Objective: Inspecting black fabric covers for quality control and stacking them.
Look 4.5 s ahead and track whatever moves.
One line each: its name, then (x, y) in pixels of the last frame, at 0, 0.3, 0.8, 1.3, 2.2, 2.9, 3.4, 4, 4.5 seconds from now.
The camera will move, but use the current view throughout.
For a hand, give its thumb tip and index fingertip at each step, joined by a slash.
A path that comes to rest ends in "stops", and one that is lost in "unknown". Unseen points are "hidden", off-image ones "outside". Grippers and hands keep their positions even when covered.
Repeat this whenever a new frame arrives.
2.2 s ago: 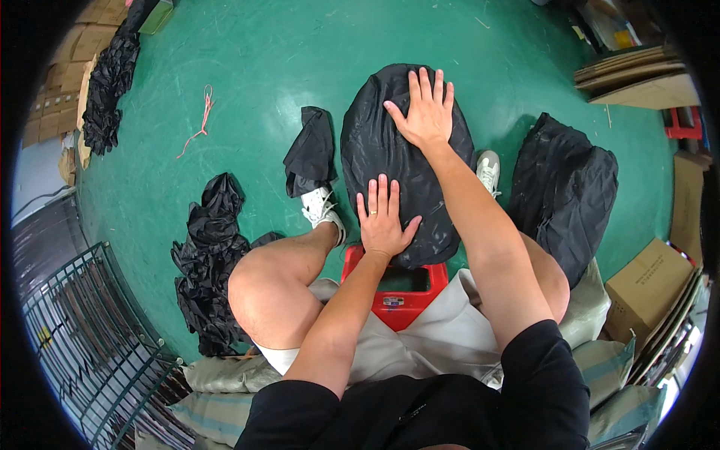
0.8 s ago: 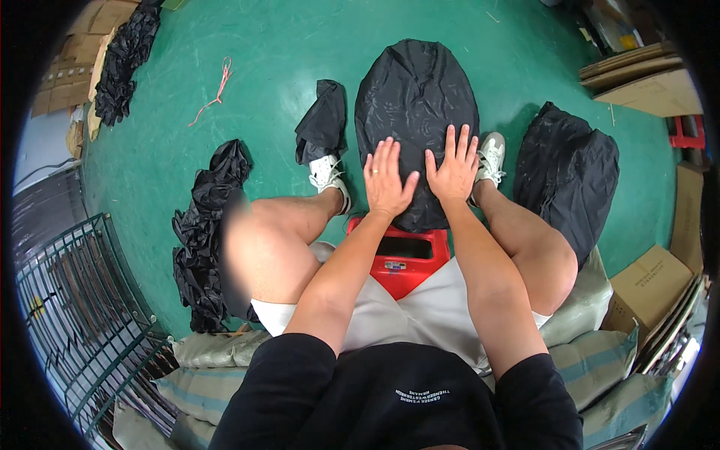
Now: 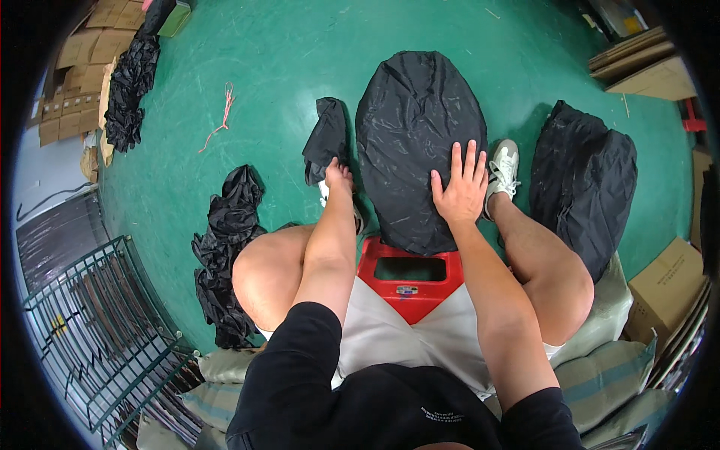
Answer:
black fabric cover: (326, 139) (328, 121) (316, 75) (403, 70) (449, 91) (422, 81) (426, 39) (415, 139) (412, 160)
left hand: (334, 156)/(337, 159) (314, 137)/(313, 137) (382, 114)/(361, 120) (397, 106)/(362, 123) (350, 50)/(361, 45) (307, 50)/(320, 34) (304, 86)/(306, 86) (369, 139)/(361, 147) (387, 125)/(366, 109)

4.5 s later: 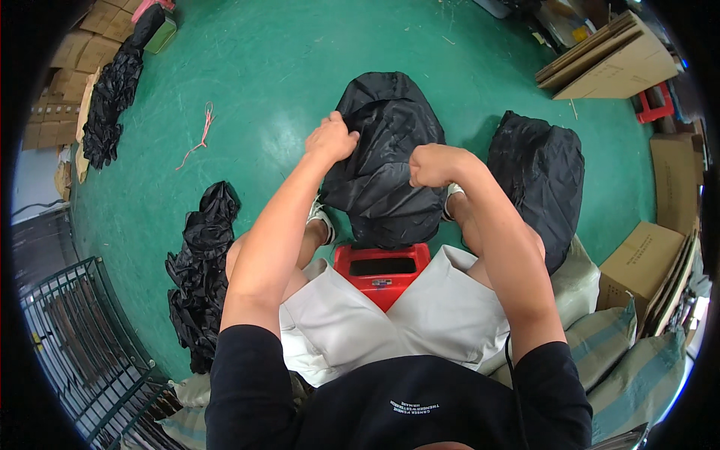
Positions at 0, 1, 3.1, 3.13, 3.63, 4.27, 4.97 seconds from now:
black fabric cover: (377, 163) (383, 126) (400, 110) (399, 108) (399, 84) (408, 102) (407, 64)
left hand: (354, 135)/(336, 123) (364, 93)/(366, 93) (293, 97)/(327, 59) (281, 100)/(319, 57) (273, 72)/(308, 50) (320, 64)/(338, 60) (349, 78)/(351, 71)
right hand: (422, 186)/(429, 184) (419, 91)/(419, 93) (514, 96)/(462, 57) (518, 99)/(467, 54) (522, 70)/(503, 51) (508, 59)/(479, 52) (480, 57)/(456, 49)

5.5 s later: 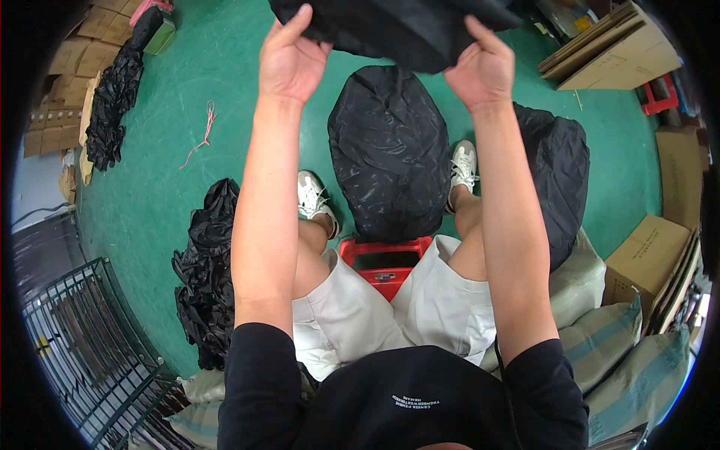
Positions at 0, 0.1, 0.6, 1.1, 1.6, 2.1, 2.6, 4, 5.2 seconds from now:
black fabric cover: (394, 27) (383, 46) (387, 95) (390, 154) (390, 153) (389, 156) (390, 155) (361, 183) (361, 183)
black fabric cover: hidden hidden hidden hidden hidden hidden hidden (271, 269) (398, 56)
left hand: (308, 10)/outside (318, 38)/(325, 33) (344, 102)/(346, 108) (358, 187)/(355, 195) (353, 187)/(349, 199) (355, 194)/(348, 203) (356, 195)/(350, 202) (288, 284)/(276, 293) (403, 219)/(411, 183)
right hand: (467, 18)/(454, 2) (440, 43)/(435, 34) (425, 96)/(422, 101) (432, 201)/(436, 210) (435, 206)/(437, 215) (434, 209)/(439, 219) (437, 206)/(444, 210) (403, 183)/(400, 169) (379, 98)/(378, 102)

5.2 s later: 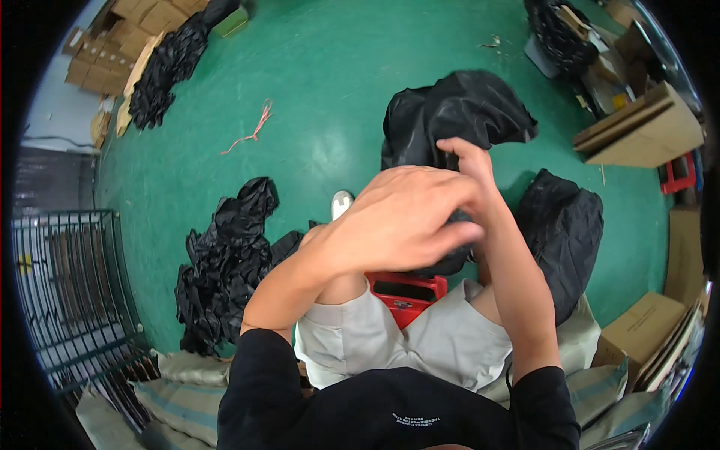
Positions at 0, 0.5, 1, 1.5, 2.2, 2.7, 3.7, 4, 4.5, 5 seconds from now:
black fabric cover: (472, 110) (477, 135) (465, 130) (465, 122) (483, 119) (472, 123) (444, 124) (432, 170) (440, 160) (430, 164)
left hand: (466, 241)/(477, 214) (569, 370)/(646, 316) (449, 352)/(631, 281) (400, 82)/(399, 95) (399, 79)/(435, 98) (392, 74)/(417, 77) (411, 95)/(427, 100) (447, 148)/(447, 157) (433, 123)/(430, 115) (380, 77)/(410, 94)
right hand: (450, 142)/(447, 144) (485, 129)/(478, 130) (485, 124)/(472, 124) (505, 133)/(487, 108) (562, 146)/(544, 106) (561, 141)/(543, 110) (509, 115)/(529, 101) (471, 148)/(465, 117) (476, 133)/(470, 136) (476, 176)/(474, 167)

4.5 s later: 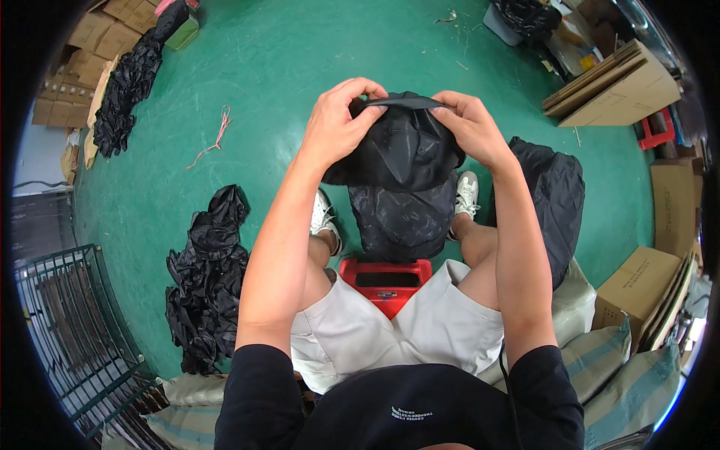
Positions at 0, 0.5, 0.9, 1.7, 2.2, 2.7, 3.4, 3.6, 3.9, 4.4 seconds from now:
black fabric cover: (396, 144) (384, 150) (397, 117) (413, 127) (429, 88) (435, 93) (420, 89) (429, 88) (440, 102) (427, 99)
left hand: (383, 106)/(378, 98) (317, 68)/(351, 80) (321, 69)/(340, 57) (305, 74)/(326, 50) (354, 79)/(354, 72) (336, 76)/(327, 47) (335, 75)/(319, 47) (345, 75)/(316, 41) (359, 85)/(325, 48) (342, 89)/(322, 49)
right hand: (432, 110)/(426, 114) (437, 155)/(433, 146) (479, 95)/(467, 86) (553, 117)/(486, 69) (525, 86)/(496, 71) (540, 81)/(513, 65) (506, 90)/(515, 51) (527, 85)/(515, 46) (523, 85)/(511, 55) (518, 82)/(520, 63)

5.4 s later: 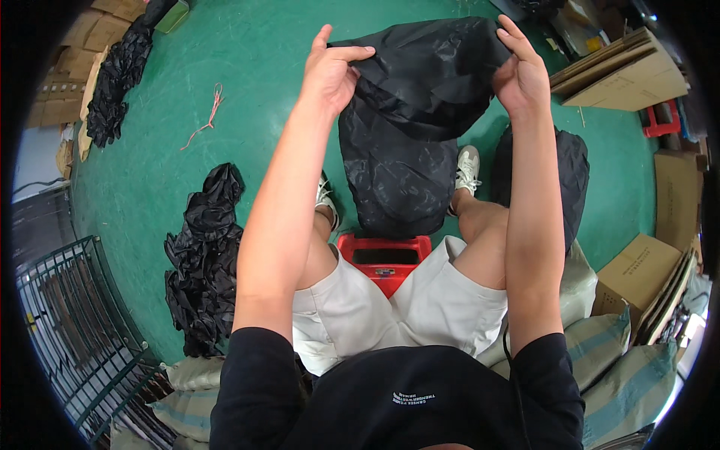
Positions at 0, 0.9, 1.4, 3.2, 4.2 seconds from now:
black fabric cover: (425, 74) (397, 118) (380, 153) (412, 135) (412, 135)
left hand: (372, 52)/(335, 28) (349, 121)/(347, 114) (339, 174)/(326, 163) (402, 234)/(414, 200) (410, 271)/(410, 236)
right hand: (505, 35)/(499, 17) (441, 129)/(438, 125) (435, 183)/(429, 183) (400, 172)/(407, 157) (390, 172)/(395, 155)

